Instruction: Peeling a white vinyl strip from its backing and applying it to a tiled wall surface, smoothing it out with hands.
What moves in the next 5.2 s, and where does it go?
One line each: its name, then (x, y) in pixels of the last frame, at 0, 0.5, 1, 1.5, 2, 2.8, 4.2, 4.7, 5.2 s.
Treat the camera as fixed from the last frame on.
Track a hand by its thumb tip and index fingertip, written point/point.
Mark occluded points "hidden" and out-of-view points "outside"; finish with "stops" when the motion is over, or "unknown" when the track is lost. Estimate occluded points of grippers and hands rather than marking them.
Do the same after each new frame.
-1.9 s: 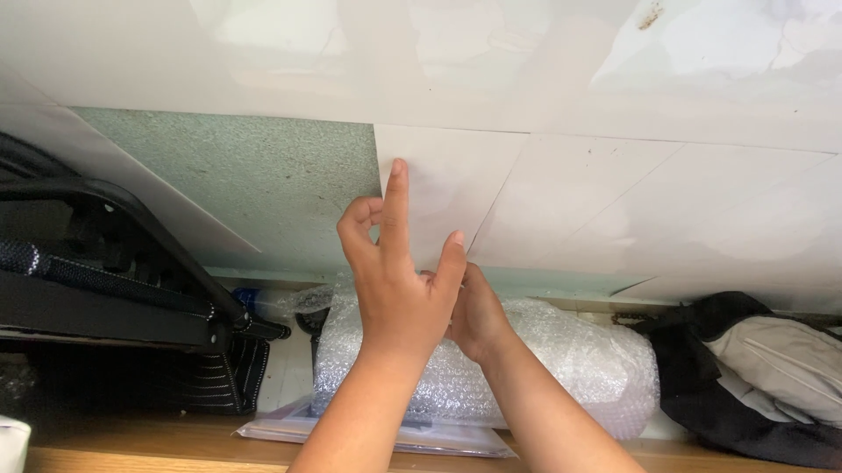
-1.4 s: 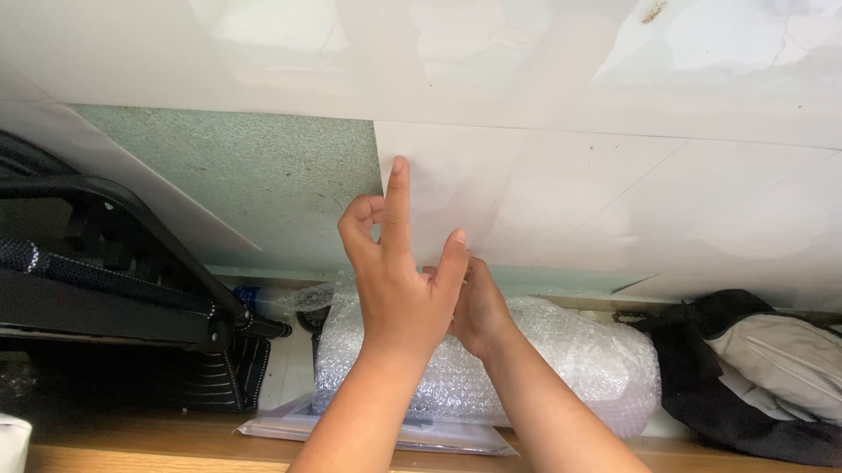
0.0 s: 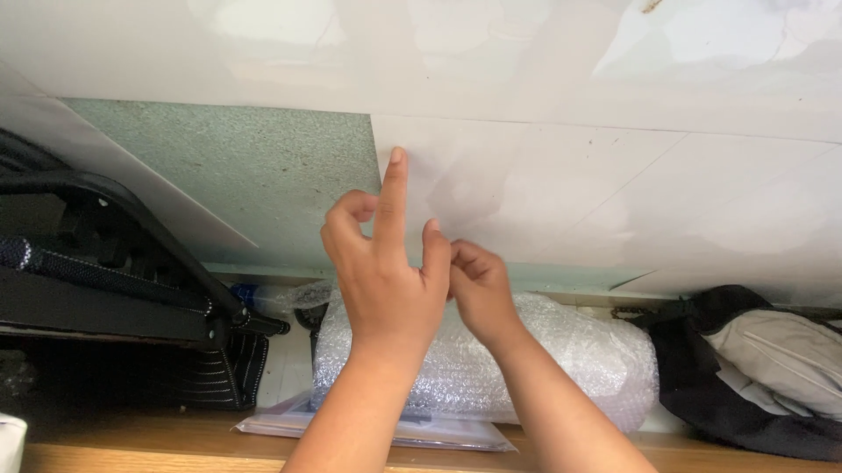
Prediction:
left hand: (428, 225)/(400, 161) (422, 232)/(414, 178) (430, 247)/(438, 223) (423, 261)/(435, 247) (419, 268)/(431, 254) (460, 243)/(469, 239) (488, 242)/(451, 199) (485, 278)/(446, 234) (492, 314)/(500, 320)
right hand: (440, 269)/(440, 278) (490, 254)/(459, 238) (485, 267)/(456, 258) (477, 271)/(458, 266) (432, 175)/(394, 135) (498, 269)/(486, 263) (504, 250)/(558, 182) (504, 249)/(571, 175) (535, 243)/(564, 178)

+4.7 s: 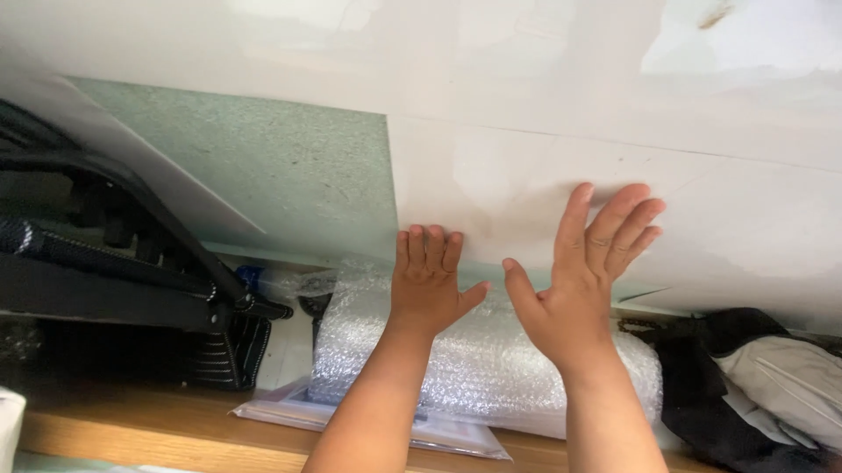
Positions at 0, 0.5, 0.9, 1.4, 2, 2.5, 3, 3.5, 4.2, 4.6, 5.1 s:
left hand: (490, 283)/(454, 237) (494, 322)/(502, 328) (434, 266)/(416, 274) (435, 267)/(422, 279) (492, 252)/(469, 257) (481, 269)/(454, 283) (505, 270)/(473, 256) (507, 241)/(474, 251) (460, 278)/(451, 283) (514, 209)/(480, 205) (494, 214)/(492, 235)
right hand: (512, 259)/(589, 189) (545, 254)/(581, 191) (531, 255)/(581, 187) (528, 255)/(584, 183) (526, 258)/(585, 183) (526, 265)/(580, 183) (529, 265)/(579, 184) (533, 264)/(583, 183) (525, 260)/(583, 183) (516, 260)/(594, 171) (522, 261)/(594, 177)

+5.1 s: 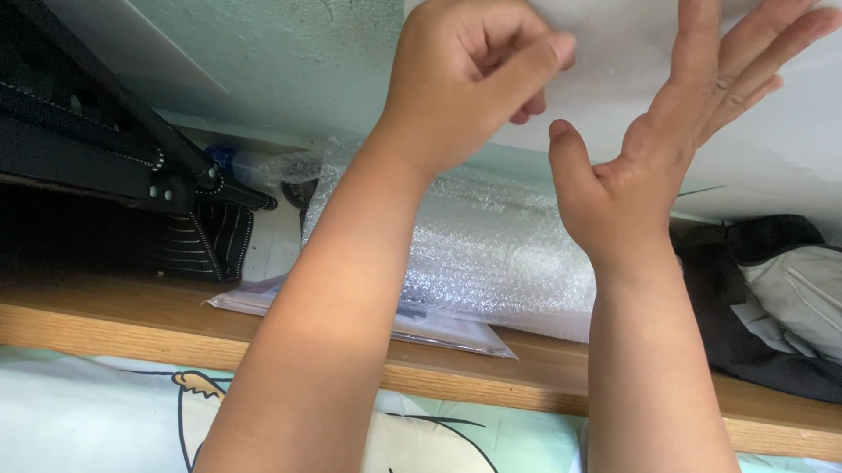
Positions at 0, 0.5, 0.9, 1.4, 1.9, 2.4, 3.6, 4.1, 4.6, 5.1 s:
left hand: (565, 42)/(551, 85) (529, 130)/(482, 148) (533, 127)/(495, 122) outside/(581, 30) (528, 101)/(497, 155) (515, 129)/(477, 126) (514, 153)/(501, 147) outside/(627, 55) (552, 141)/(541, 162) outside
right hand: (566, 143)/(713, 3) (560, 136)/outside (551, 118)/outside (556, 140)/outside (563, 134)/outside (559, 140)/(698, 7) (564, 135)/(696, 3) (572, 144)/(687, 11) stops

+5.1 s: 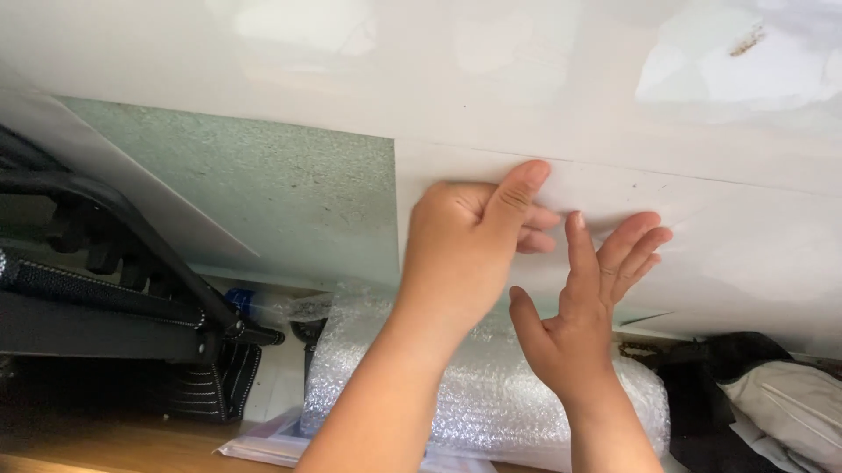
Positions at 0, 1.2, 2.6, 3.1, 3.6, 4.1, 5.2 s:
left hand: (542, 163)/(557, 225) (576, 219)/(484, 155) (677, 329)/(567, 165) (616, 266)/(480, 188) (511, 175)/(502, 257) (513, 237)/(493, 279) (466, 275)/(443, 295)
right hand: (527, 290)/(578, 216) (522, 276)/(588, 223) (517, 267)/(601, 222) (506, 275)/(579, 214) (521, 289)/(578, 212) (506, 283)/(585, 206) (507, 272)/(592, 200)

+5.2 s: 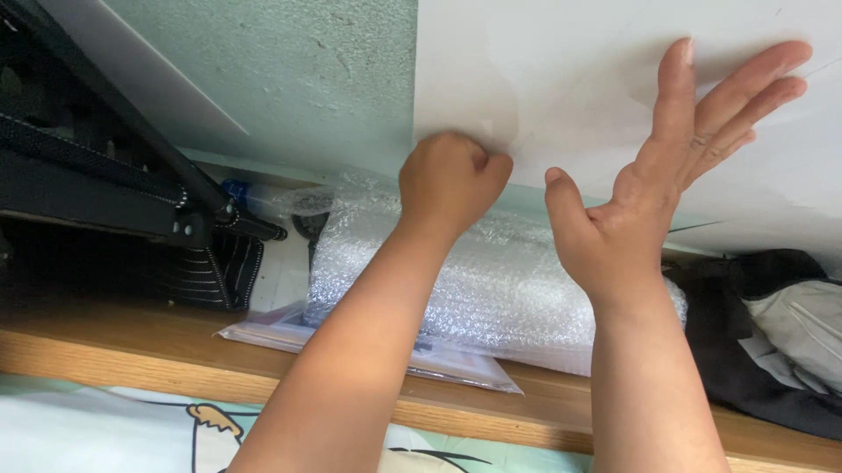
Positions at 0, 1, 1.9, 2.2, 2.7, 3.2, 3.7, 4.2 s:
left hand: (492, 165)/(463, 186) (502, 168)/(411, 171) (510, 188)/(496, 206) (493, 180)/(477, 194) (511, 193)/(499, 177) (586, 132)/(521, 137) (600, 133)/(562, 167) (600, 143)/(578, 166)
right hand: (550, 154)/(693, 45) (541, 155)/(678, 42) (539, 158)/(684, 46) (543, 162)/(688, 45) (550, 175)/(685, 43) (577, 145)/(688, 47) (564, 184)/(672, 51) (577, 176)/(679, 46)

